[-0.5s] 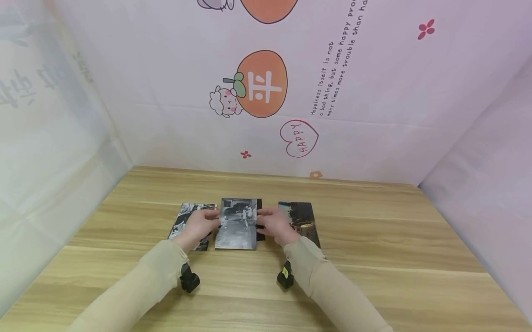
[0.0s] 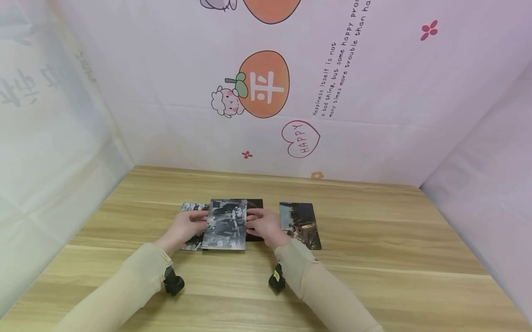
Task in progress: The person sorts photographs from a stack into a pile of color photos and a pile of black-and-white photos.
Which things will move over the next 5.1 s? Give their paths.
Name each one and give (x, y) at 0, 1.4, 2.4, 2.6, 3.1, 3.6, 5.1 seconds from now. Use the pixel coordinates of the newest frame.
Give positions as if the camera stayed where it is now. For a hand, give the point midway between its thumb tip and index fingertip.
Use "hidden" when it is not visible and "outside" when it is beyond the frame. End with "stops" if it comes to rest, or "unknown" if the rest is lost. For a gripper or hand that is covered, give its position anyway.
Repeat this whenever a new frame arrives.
black-and-white scene photograph: (226, 224) (194, 228) stops
left hand: (213, 219) (181, 223) (182, 222) (182, 219) (194, 219) (211, 219) (233, 215)
right hand: (251, 216) (219, 223) (218, 222) (221, 219) (233, 215) (246, 217) (270, 210)

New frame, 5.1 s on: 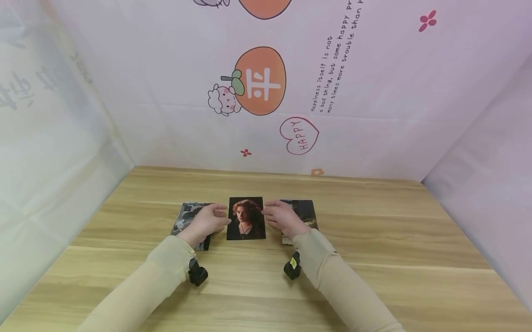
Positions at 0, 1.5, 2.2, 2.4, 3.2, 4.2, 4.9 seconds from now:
color portrait photograph of a red-haired woman: (246, 218) (246, 216) (255, 221) (261, 221) (290, 220) (299, 222) (299, 223)
left hand: (233, 214) (232, 215) (240, 220) (245, 221) (276, 220) (285, 222) (286, 222)
right hand: (269, 208) (269, 209) (278, 214) (283, 215) (314, 216) (321, 221) (321, 221)

